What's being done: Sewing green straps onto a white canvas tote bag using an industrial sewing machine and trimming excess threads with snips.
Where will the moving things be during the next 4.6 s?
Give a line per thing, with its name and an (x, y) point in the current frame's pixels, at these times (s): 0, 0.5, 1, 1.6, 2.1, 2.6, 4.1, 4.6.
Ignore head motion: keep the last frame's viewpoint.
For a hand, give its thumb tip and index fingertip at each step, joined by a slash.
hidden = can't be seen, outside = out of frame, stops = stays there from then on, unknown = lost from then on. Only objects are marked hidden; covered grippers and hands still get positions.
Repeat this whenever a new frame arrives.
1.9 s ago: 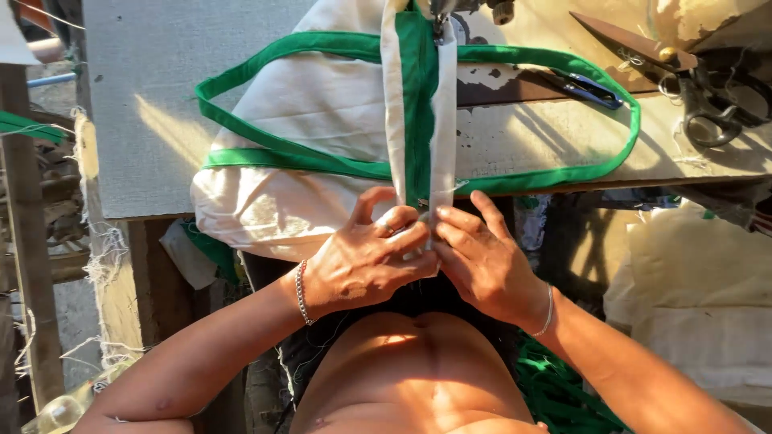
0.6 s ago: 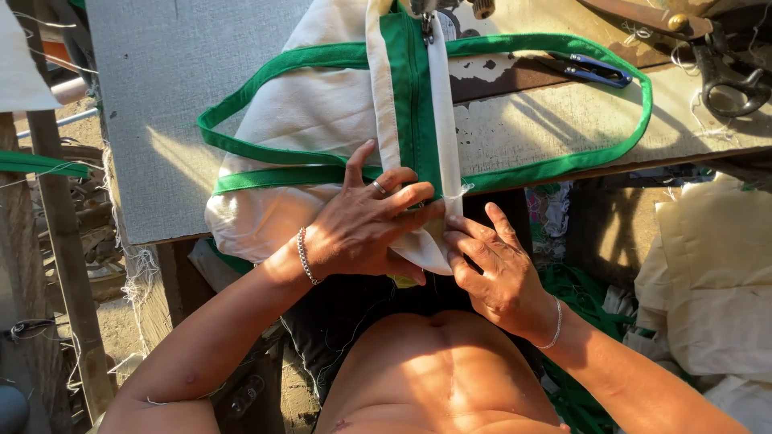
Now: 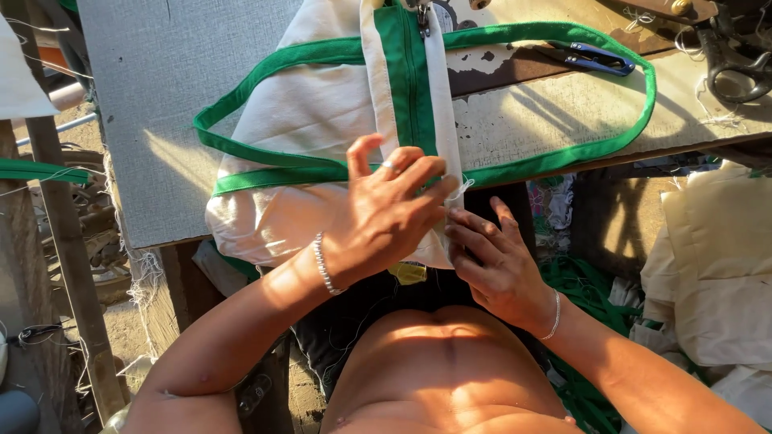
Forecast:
white canvas tote bag with green straps: (340, 135) (346, 136) (340, 139) (333, 132) (333, 130) (326, 129) (313, 96) (315, 101)
left hand: (448, 205)/(447, 191) (435, 343)/(423, 334) (437, 184)/(449, 165) (423, 188)/(446, 171) (422, 198)/(435, 167) (418, 198)/(431, 163) (413, 239)/(428, 182) (412, 245)/(429, 179)
right hand: (453, 251)/(446, 251) (462, 255)/(448, 251) (455, 265)/(449, 259) (447, 262)/(440, 258) (472, 66)/(458, 30) (434, 123)/(452, 45) (428, 230)/(421, 222) (432, 230)/(424, 221)

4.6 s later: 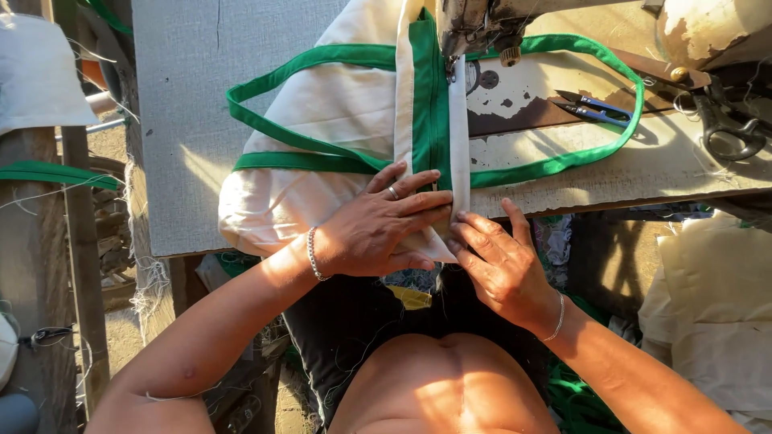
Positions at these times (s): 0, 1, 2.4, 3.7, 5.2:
white canvas tote bag with green straps: (356, 130) (361, 132) (366, 100) (335, 74) (337, 29)
left hand: (435, 270)/(454, 209) (441, 280)/(462, 201) (450, 165)/(437, 83) (432, 198)/(435, 133) (434, 137)/(435, 121)
right hand: (456, 256)/(449, 247) (464, 229)/(459, 208) (451, 217)/(462, 148) (455, 191)/(451, 185) (445, 133)/(443, 133)

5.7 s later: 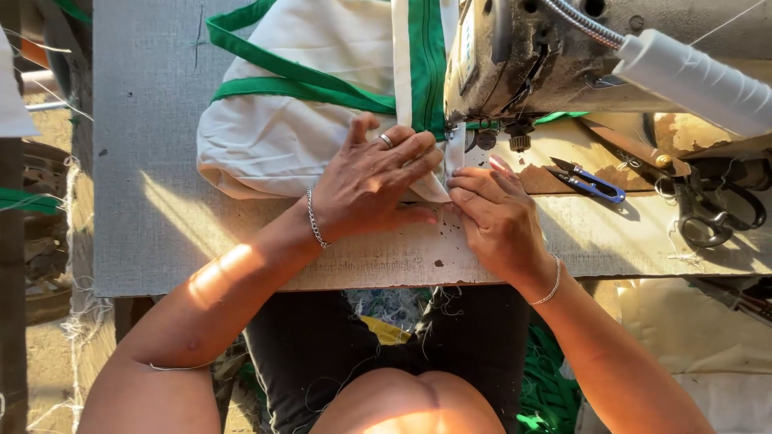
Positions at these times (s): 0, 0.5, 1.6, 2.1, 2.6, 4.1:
white canvas tote bag with green straps: (332, 84) (331, 79) (333, 72) (325, 68) (332, 73) (335, 88)
left hand: (441, 214)/(439, 159) (445, 208)/(439, 158) (444, 181)/(441, 162) (434, 179)/(445, 157) (436, 177)/(439, 154) (426, 182)/(436, 175)
right hand: (445, 200)/(447, 199) (444, 200)/(448, 197) (639, 235)/(645, 220) unknown

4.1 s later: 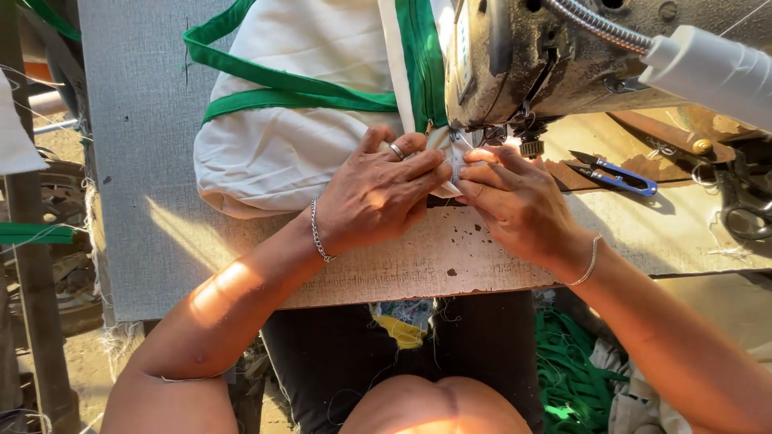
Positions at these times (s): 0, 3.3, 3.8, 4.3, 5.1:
white canvas tote bag with green straps: (326, 96) (301, 84) (241, 101) (147, 194) (158, 213)
left hand: (430, 190)/(440, 182) (422, 168)/(436, 160) (384, 209)/(376, 188) (313, 256)/(303, 264) (313, 312)/(282, 293)

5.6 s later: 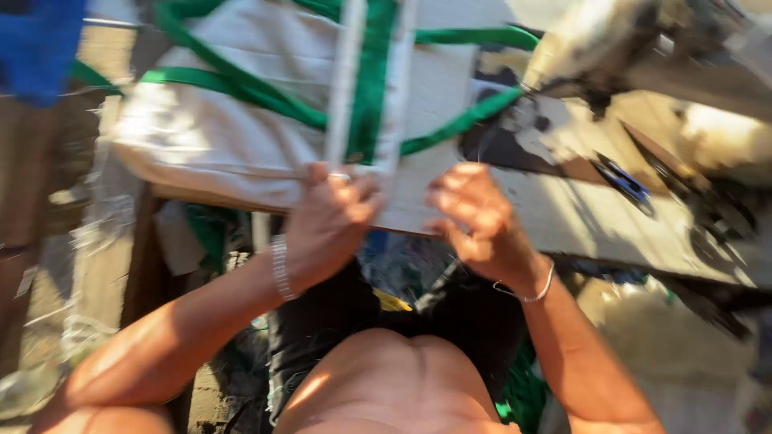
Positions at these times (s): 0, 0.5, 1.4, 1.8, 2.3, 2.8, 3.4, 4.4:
white canvas tote bag with green straps: (277, 96) (268, 102) (259, 100) (261, 105) (227, 107) (263, 94) (260, 95) (260, 104)
blue-handled thread snips: (622, 182) (535, 192) (338, 215) (330, 213) (340, 210) (343, 209) (352, 207) (308, 228)
left hand: (376, 204)/(372, 211) (321, 228)/(318, 227) (304, 205)/(307, 214) (306, 209)/(308, 217) (177, 262)/(213, 284) (317, 215)/(311, 198) (307, 234)/(312, 241) (272, 294)/(285, 291)
right hand: (435, 216)/(437, 203) (550, 184)/(543, 175) (341, 224)/(344, 200) (331, 218)/(340, 206) (343, 224)/(352, 204) (347, 222)/(354, 199) (354, 221)/(360, 195) (306, 232)/(307, 213)

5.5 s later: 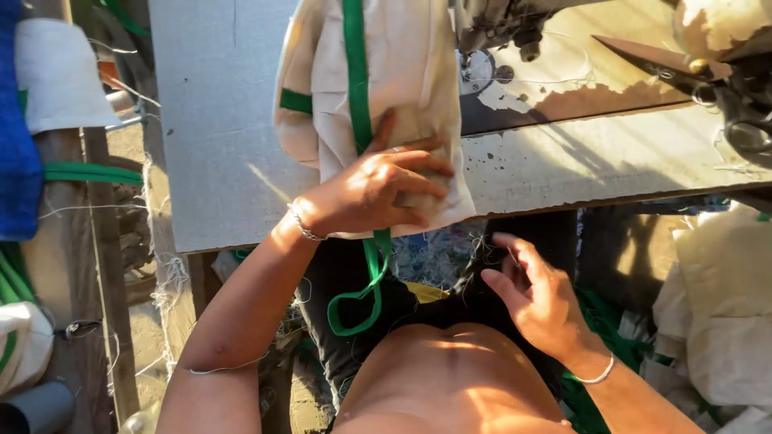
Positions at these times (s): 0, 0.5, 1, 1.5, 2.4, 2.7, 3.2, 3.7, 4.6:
white canvas tote bag with green straps: (376, 108) (378, 107) (380, 104) (375, 93) (330, 112) (336, 123) (311, 100) (327, 97) (314, 107)
blue-handled thread snips: hidden (463, 220) (467, 213) (449, 204) (557, 116) (424, 239) (399, 185) (396, 181) (382, 228)
left hand: (435, 227)/(443, 196) (441, 203)/(427, 206) (429, 187)/(422, 187) (429, 202)/(414, 199) (154, 56)/(127, 55) (294, 146)/(280, 124) (319, 255)/(305, 232) (278, 268)/(258, 257) (317, 233)/(307, 238)
right hand: (486, 272)/(495, 242) (457, 233)/(463, 204) (460, 226)/(465, 204) (445, 218)/(447, 195) (532, 116)/(531, 110) (423, 238)/(406, 180) (395, 180)/(360, 153) (389, 175)/(361, 151) (372, 207)/(348, 190)

